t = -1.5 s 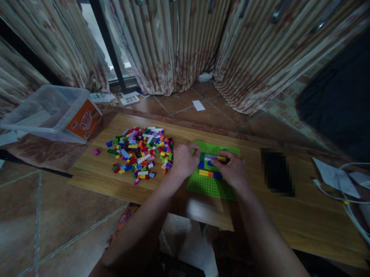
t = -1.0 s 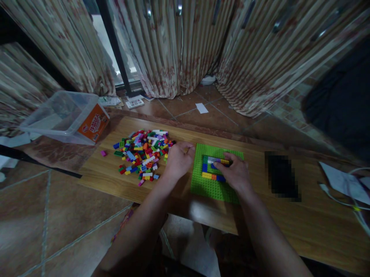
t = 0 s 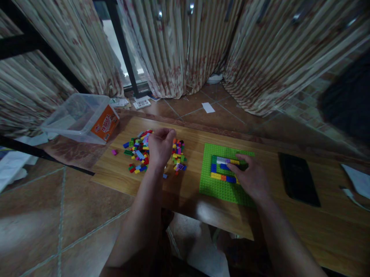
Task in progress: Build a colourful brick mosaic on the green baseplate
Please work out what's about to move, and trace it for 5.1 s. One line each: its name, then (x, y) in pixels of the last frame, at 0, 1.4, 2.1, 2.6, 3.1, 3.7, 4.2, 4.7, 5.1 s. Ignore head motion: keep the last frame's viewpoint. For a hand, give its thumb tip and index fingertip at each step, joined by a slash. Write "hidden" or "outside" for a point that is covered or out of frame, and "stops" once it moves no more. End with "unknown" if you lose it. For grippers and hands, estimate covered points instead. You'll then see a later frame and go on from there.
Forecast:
small lime green brick: hidden (194, 155) (219, 164) stops
left hand: (175, 132)/(176, 135) (175, 134)/(177, 139) (206, 159)/(211, 163) (206, 161)/(209, 165) (206, 161)/(209, 165) (206, 161)/(210, 165) (207, 162)/(210, 165) (213, 167)/(217, 168) (213, 166)/(217, 169)
right hand: (229, 162)/(233, 157) (191, 158)/(193, 153) (216, 167)/(216, 163) (221, 171)/(216, 163) (219, 168)/(217, 162) (222, 170)/(216, 164) (222, 168)/(218, 163) stops

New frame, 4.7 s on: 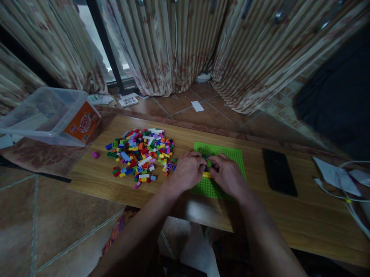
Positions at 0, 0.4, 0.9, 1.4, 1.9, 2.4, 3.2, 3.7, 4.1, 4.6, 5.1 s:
left hand: (204, 166)/(207, 167) (203, 165)/(207, 168) (204, 165)/(207, 166) (202, 159)/(203, 152) (205, 160)/(203, 150) (205, 160)/(203, 149) (205, 160)/(203, 151) (204, 164)/(205, 152) (203, 164)/(205, 153) (203, 162)/(204, 151) (182, 140)/(183, 135)
right hand: (212, 167)/(206, 162) (209, 167)/(206, 162) (218, 161)/(216, 157) (223, 158)/(223, 154) (213, 161)/(219, 150) (212, 161)/(219, 149) (212, 161)/(219, 148) (212, 165)/(219, 149) (211, 166)/(219, 149) (212, 165)/(219, 150) (236, 149)/(236, 146)

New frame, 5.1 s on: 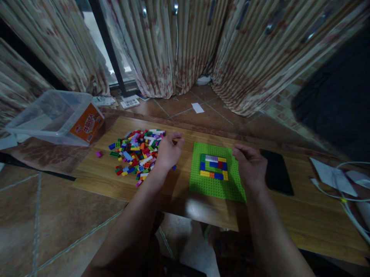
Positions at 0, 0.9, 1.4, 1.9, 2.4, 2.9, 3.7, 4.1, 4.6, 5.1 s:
green brick: hidden hidden hidden hidden hidden hidden hidden hidden (163, 141) (178, 151)
left hand: (182, 140)/(183, 136) (140, 125)/(140, 122) (134, 138)/(138, 131) (128, 139)/(129, 131) (139, 153)/(147, 151) (147, 159)/(147, 157) (120, 148)/(122, 140) (125, 144)/(126, 142) (165, 145)/(163, 143) (175, 154)/(176, 151)
right hand: (233, 149)/(233, 147) (170, 169)/(165, 165) (169, 165)/(168, 161) (171, 164)/(169, 163) (173, 165)/(170, 164) (175, 165)/(171, 165) (176, 166)/(172, 167) (176, 167)/(171, 167) (173, 168)/(168, 169) (187, 163)/(183, 158)

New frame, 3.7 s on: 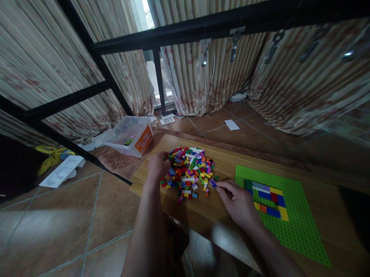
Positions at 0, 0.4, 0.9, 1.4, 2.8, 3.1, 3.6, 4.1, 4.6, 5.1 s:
green brick: hidden hidden (205, 159) (219, 171) (216, 175) stops
small red brick: hidden hidden hidden hidden (216, 166) (255, 187) (268, 196) (264, 194) (260, 196) (261, 197)
left hand: (167, 161)/(169, 154) (171, 159)/(171, 156) (210, 165)/(207, 162) (219, 175)/(220, 172) (218, 169)/(216, 158) (257, 191)/(258, 186) (268, 198)/(274, 200) (263, 197)/(269, 199) (262, 200)/(267, 203) (260, 199)/(263, 199)
right hand: (220, 188)/(215, 187) (219, 188)/(213, 187) (217, 189)/(212, 189) (234, 187)/(228, 181) (250, 182)/(242, 179) (305, 179)/(296, 175) (323, 184)/(311, 180) (301, 185)/(291, 182) (285, 186)/(277, 184) (273, 196)/(264, 191)

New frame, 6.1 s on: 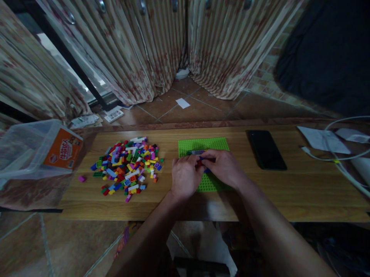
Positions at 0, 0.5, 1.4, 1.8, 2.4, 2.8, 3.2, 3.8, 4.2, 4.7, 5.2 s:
left hand: (201, 166)/(200, 163) (199, 168)/(201, 162) (196, 166)/(200, 161) (192, 162)/(195, 157) (195, 164)/(195, 154) (198, 165)/(196, 155) (197, 165)/(196, 155) (198, 165)/(196, 155) (198, 165)/(196, 155) (193, 162)/(194, 154) (149, 168)/(160, 163)
right hand: (204, 161)/(198, 160) (204, 161)/(199, 160) (202, 160)/(198, 161) (204, 159)/(202, 160) (204, 159)/(202, 162) (204, 159)/(201, 162) (204, 158)/(201, 161) (204, 159)/(201, 161) (204, 159)/(201, 162) (202, 159)/(202, 162) (211, 150)/(210, 154)

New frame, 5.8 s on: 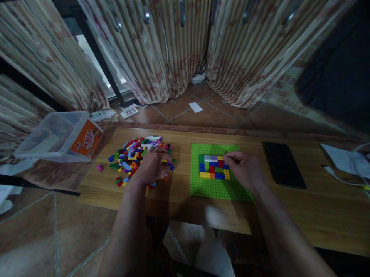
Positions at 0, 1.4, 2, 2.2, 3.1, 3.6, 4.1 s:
left hand: (168, 167)/(172, 165) (199, 159)/(196, 169) (198, 163)/(198, 170) (199, 163)/(199, 170) (202, 167)/(201, 167) stops
right hand: (225, 157)/(223, 160) (212, 168)/(209, 166) (209, 171)/(207, 171) (209, 171)/(207, 171) (213, 166)/(212, 168) stops

